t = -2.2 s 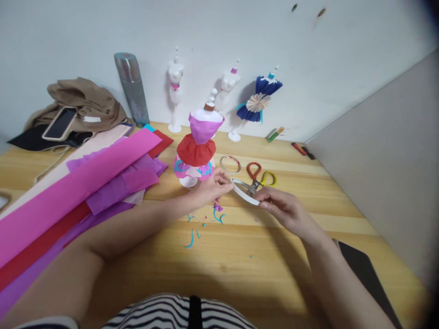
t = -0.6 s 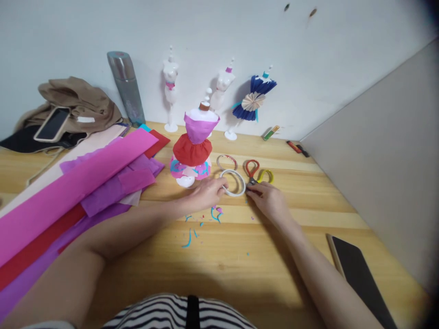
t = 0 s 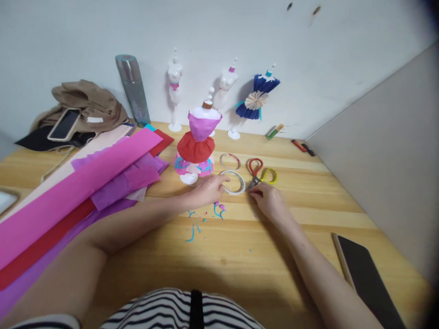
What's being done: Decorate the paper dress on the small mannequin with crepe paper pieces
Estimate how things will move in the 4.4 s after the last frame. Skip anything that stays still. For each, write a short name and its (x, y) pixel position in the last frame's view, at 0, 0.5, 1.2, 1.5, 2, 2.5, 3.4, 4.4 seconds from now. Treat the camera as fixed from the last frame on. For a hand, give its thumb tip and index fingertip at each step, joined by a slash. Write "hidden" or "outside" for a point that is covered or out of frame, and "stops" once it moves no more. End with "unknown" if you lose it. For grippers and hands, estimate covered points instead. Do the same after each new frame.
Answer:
bunch of blue and purple paper scraps: (215, 212) (215, 212) (215, 212) (215, 212) (209, 215) (203, 219) (203, 218) (205, 206)
left hand: (219, 188)/(230, 185) (199, 197)/(198, 205) (178, 200)/(182, 202) (184, 205)/(189, 205) (188, 198)/(194, 201) (194, 219)/(198, 219) (198, 213)/(198, 213) (200, 208)/(199, 215)
right hand: (252, 192)/(248, 193) (258, 195)/(252, 192) (253, 197)/(251, 201) (247, 204)/(244, 207) (212, 198)/(203, 202) (215, 220)/(208, 217) (206, 225)/(200, 213) (198, 205)/(204, 212)

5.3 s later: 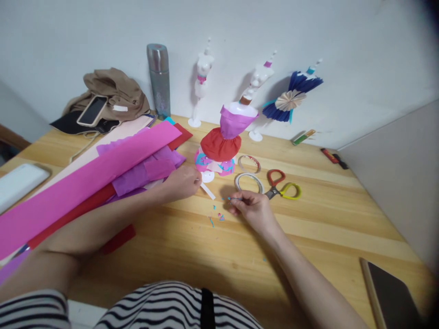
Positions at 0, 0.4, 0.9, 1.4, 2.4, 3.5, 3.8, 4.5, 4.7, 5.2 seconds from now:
bunch of blue and purple paper scraps: (229, 200) (219, 216) (219, 216) (219, 216) (213, 218) (221, 208) (219, 207) (217, 205) (218, 202) (212, 207)
left hand: (195, 179)/(192, 188) (200, 186)/(196, 196) (203, 186)/(199, 193) (204, 185)/(200, 192) stops
right hand: (225, 197)/(229, 201) (227, 199)/(239, 211) (230, 196)/(229, 197) (227, 206)/(217, 208) (216, 210)/(205, 213) (216, 210)/(218, 209) (219, 202)/(230, 215) (220, 200)/(220, 203) (220, 194)/(217, 197) (217, 206)/(204, 207)

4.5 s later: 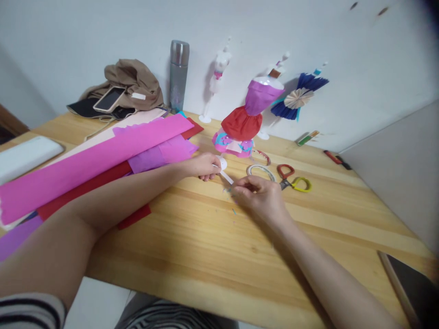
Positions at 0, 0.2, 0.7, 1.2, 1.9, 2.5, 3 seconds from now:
bunch of blue and purple paper scraps: (232, 190) (233, 189) (227, 192) (236, 203) (247, 200) (234, 208) (237, 213)
right hand: (235, 185)/(235, 188) (234, 180)/(231, 184) (232, 191)/(219, 192) (240, 198)/(232, 203) (247, 196)/(249, 200) (237, 198)/(242, 210) (239, 214)/(232, 213)

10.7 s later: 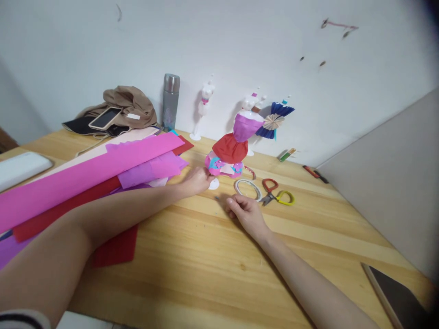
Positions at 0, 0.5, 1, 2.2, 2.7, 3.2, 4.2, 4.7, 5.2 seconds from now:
white tape roll: (248, 189) (250, 191) (246, 189) (233, 196) stops
right hand: (224, 197)/(231, 213) (272, 179)/(269, 195) (259, 203)/(252, 200) (240, 204)/(245, 209) (242, 202)/(244, 206) stops

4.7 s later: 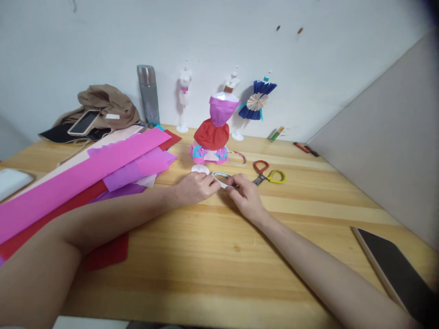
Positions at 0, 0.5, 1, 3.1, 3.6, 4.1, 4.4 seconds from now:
white tape roll: (224, 180) (224, 182) (225, 182) (240, 178) (242, 162) (247, 163) (246, 162)
red and yellow handled scissors: (265, 175) (265, 175) (265, 175) (284, 162) (284, 171) (268, 170) (266, 167)
left hand: (212, 183)/(209, 185) (218, 187)/(220, 191) (222, 190)/(218, 191) (237, 184)/(235, 186) (239, 162)/(239, 164) (243, 164)/(240, 168) (241, 165)/(238, 168)
right hand: (228, 188)/(230, 191) (229, 187)/(231, 192) (230, 188)/(232, 193) (267, 168)/(275, 161) (275, 172)/(267, 188) (255, 171)/(256, 187) (252, 168)/(257, 186)

